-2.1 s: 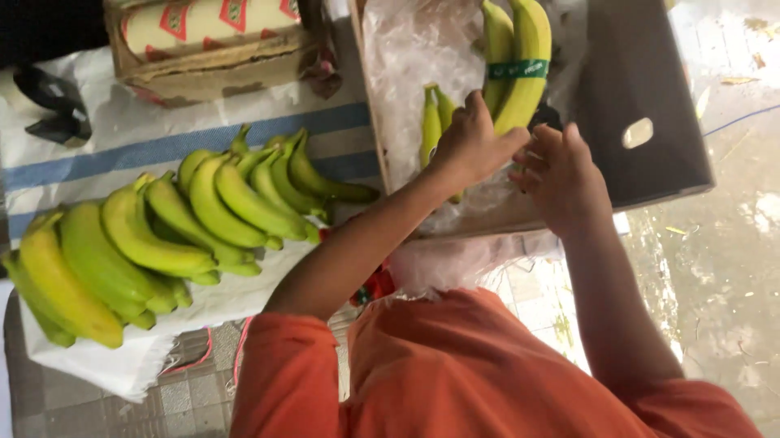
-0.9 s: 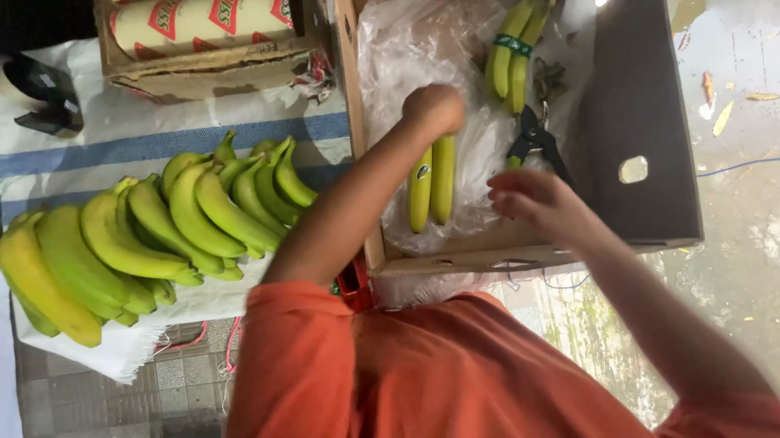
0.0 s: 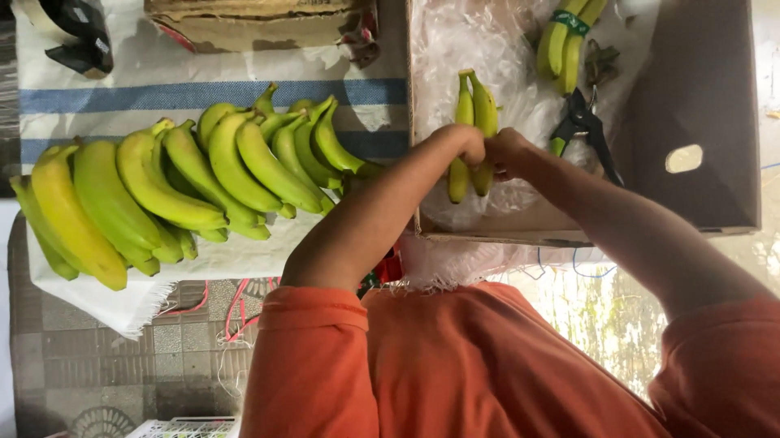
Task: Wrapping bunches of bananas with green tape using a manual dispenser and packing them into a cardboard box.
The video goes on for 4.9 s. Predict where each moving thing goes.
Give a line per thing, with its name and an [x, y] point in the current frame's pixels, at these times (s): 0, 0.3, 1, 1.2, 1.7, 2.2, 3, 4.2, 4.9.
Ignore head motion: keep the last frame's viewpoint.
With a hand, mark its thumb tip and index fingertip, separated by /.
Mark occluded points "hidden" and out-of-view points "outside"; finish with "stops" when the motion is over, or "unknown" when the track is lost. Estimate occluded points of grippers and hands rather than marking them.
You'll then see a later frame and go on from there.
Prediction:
yellow-green banana bunch with sticker: [472, 131] [492, 141] [502, 173] [471, 205] [316, 296] [293, 342] [387, 347] [357, 374] [379, 418]
green printed tape: [358, 238] [358, 238] [358, 238] [358, 238] [358, 238] [358, 238] [358, 238] [370, 261] [345, 338]
left hand: [478, 172]/[462, 157] [499, 159]/[483, 149] [515, 185]/[516, 161] [469, 201]/[487, 168] [339, 289]/[363, 245] [288, 335]/[312, 305] [365, 365]/[378, 345] [383, 288]/[374, 271] [376, 386]/[378, 367]
right hand: [488, 139]/[485, 149] [491, 134]/[500, 138] [554, 163]/[540, 120] [567, 174]/[530, 117] [362, 293]/[325, 255] [329, 352]/[295, 347] [394, 379]/[383, 349] [388, 388]/[362, 359] outside/[377, 416]

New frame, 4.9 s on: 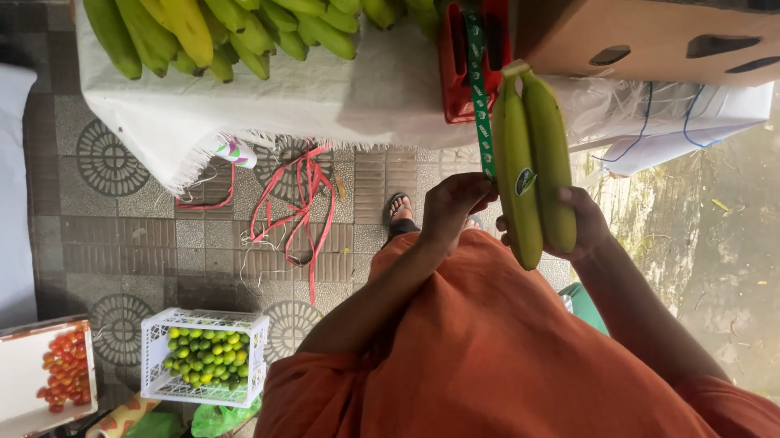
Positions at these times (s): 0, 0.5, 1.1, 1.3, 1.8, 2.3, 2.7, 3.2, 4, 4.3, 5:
yellow-green banana bunch with sticker: [533, 164] [536, 166] [543, 173] [504, 152] [474, 126] [481, 119] [485, 120] [487, 122] [492, 156] [494, 168] [499, 164]
green printed tape: [480, 109] [481, 117] [481, 104] [478, 102] [480, 92] [478, 116] [478, 114] [485, 94] [483, 99] [482, 102] [479, 94]
left hand: [490, 183]/[485, 175] [490, 196]/[487, 200] [481, 162]/[478, 173] [482, 162]/[479, 173] [496, 157]/[495, 170] [481, 197]/[481, 207] [457, 193]/[455, 200] [476, 136]/[474, 135] [480, 130]/[467, 105] [466, 116]/[464, 123] [488, 105]/[489, 119]
right hand: [562, 195]/[511, 186] [558, 202]/[512, 186] [559, 195]/[548, 189] [523, 173]/[516, 170] [492, 145]/[486, 143] [497, 141]/[487, 138] [500, 142]/[488, 138] [506, 147]/[490, 146] [512, 173]/[497, 174] [511, 183]/[505, 187] [505, 178]/[507, 186]

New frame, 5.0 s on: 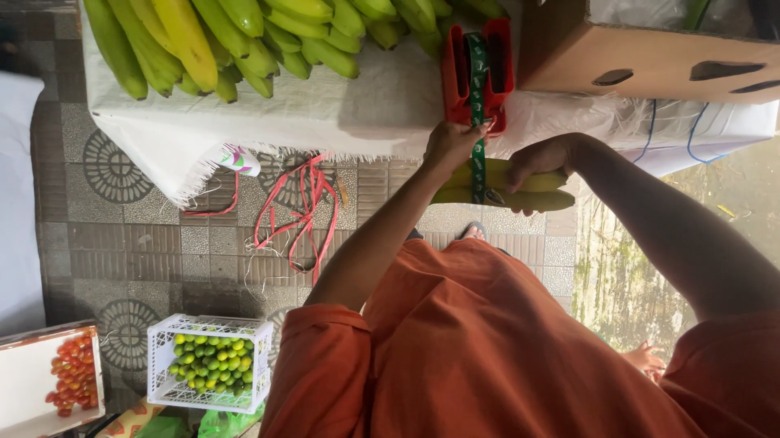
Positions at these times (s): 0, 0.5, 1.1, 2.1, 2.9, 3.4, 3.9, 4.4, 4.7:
yellow-green banana bunch with sticker: [497, 186] [497, 193] [506, 207] [506, 218] [472, 178] [486, 100] [522, 55] outside outside
green printed tape: [478, 116] [474, 87] stops
left hand: [487, 126]/[488, 139] [505, 168]/[480, 172] [487, 209]/[488, 207] [486, 228]/[487, 210] [411, 130]/[425, 103] [437, 124]/[453, 84] [481, 78]/[486, 45] outside outside
right hand: [503, 201]/[505, 207] [514, 217]/[513, 199] [526, 240]/[535, 170] [520, 237]/[530, 180] [505, 230]/[519, 140] [462, 175]/[443, 123] [514, 142]/[487, 97] [616, 30]/[597, 8] outside

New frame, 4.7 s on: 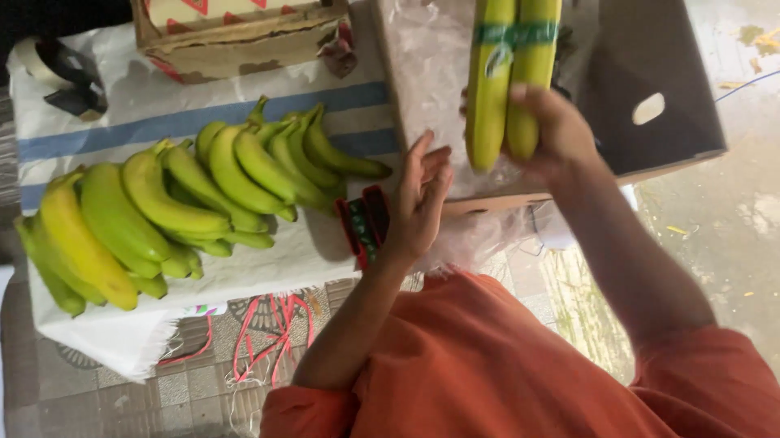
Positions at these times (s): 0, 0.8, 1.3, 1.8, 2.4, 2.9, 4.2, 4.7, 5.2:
yellow-green banana bunch with sticker: [509, 67] [466, 30] [470, 42] [443, 76] stops
green banana bunch with sticker: [250, 168] [250, 168] [250, 168] [250, 168] [258, 162] [250, 177] [344, 216] [348, 221] [349, 226]
left hand: [447, 172]/[431, 136] [479, 164]/[480, 156] [476, 171]/[478, 167] [407, 202]/[404, 185] [244, 152]/[213, 148] [220, 155]/[220, 138] [317, 197]/[332, 174] [318, 194]/[334, 175] [337, 199]/[339, 177]
right hand: [498, 87]/[487, 78] [465, 42]/[468, 54] [463, 56]/[479, 59] [373, 63]/[376, 67] [292, 191]/[297, 180] [241, 214]/[249, 181] [365, 208]/[366, 195] [366, 208]/[358, 201] [348, 220]/[344, 204]

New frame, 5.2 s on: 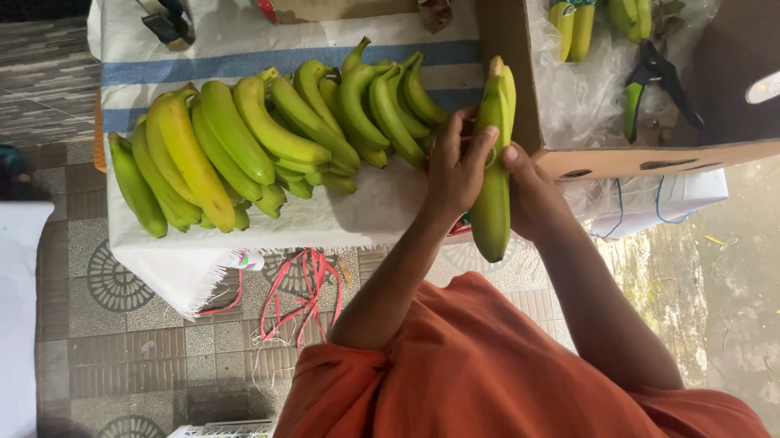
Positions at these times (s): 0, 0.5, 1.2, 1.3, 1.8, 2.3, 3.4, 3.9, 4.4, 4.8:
green banana bunch with sticker: [492, 158] [519, 177] [529, 179] [528, 178] [526, 184] [542, 213] [498, 219] [534, 306] [532, 307] [544, 294]
green printed tape: [462, 189] [462, 189] [462, 189] [462, 189] [462, 189] [462, 189] hidden [469, 212] [468, 222] [467, 222]
left hand: [494, 125]/[485, 108] [487, 136]/[476, 110] [497, 138]/[485, 114] [514, 149]/[496, 123] [540, 192]/[509, 141] [461, 211]/[452, 195] [469, 222]/[451, 212] [462, 226]/[452, 223] [482, 269]/[476, 263] [479, 266]/[478, 262]
right hand: [500, 149]/[472, 142] [522, 181]/[490, 157] [506, 167]/[494, 167] [508, 154]/[501, 160] [509, 158]/[501, 161] [535, 210]/[513, 204] [486, 234]/[473, 215] [531, 327]/[501, 304] [529, 322]/[499, 305] [539, 299]/[513, 292]

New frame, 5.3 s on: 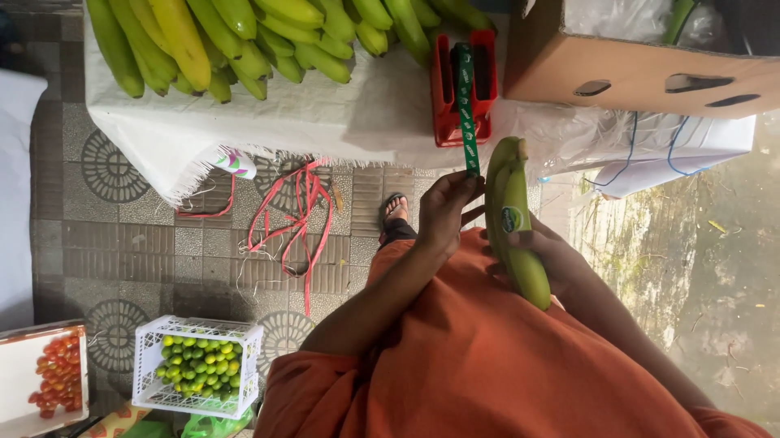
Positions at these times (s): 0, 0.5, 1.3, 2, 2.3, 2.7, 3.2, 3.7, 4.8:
green banana bunch with sticker: [513, 219] [539, 165] [500, 130] [491, 133] [489, 132] [489, 131] [488, 136] [487, 140] [491, 182]
left hand: [476, 179]/[474, 174] [464, 156]/[465, 152] [484, 162]/[484, 155] [481, 174]/[483, 167] [481, 182]/[481, 175] [473, 184]/[460, 174] [470, 161]/[451, 159] [473, 162]/[453, 169] [459, 126]/[461, 139]
right hand: [507, 236]/[497, 211] [527, 190]/[530, 153] [498, 148]/[488, 151] [494, 145]/[486, 156] [490, 144]/[484, 155] [490, 145]/[485, 152] [488, 151]/[482, 154] [488, 154]/[483, 158] [494, 199]/[487, 197]

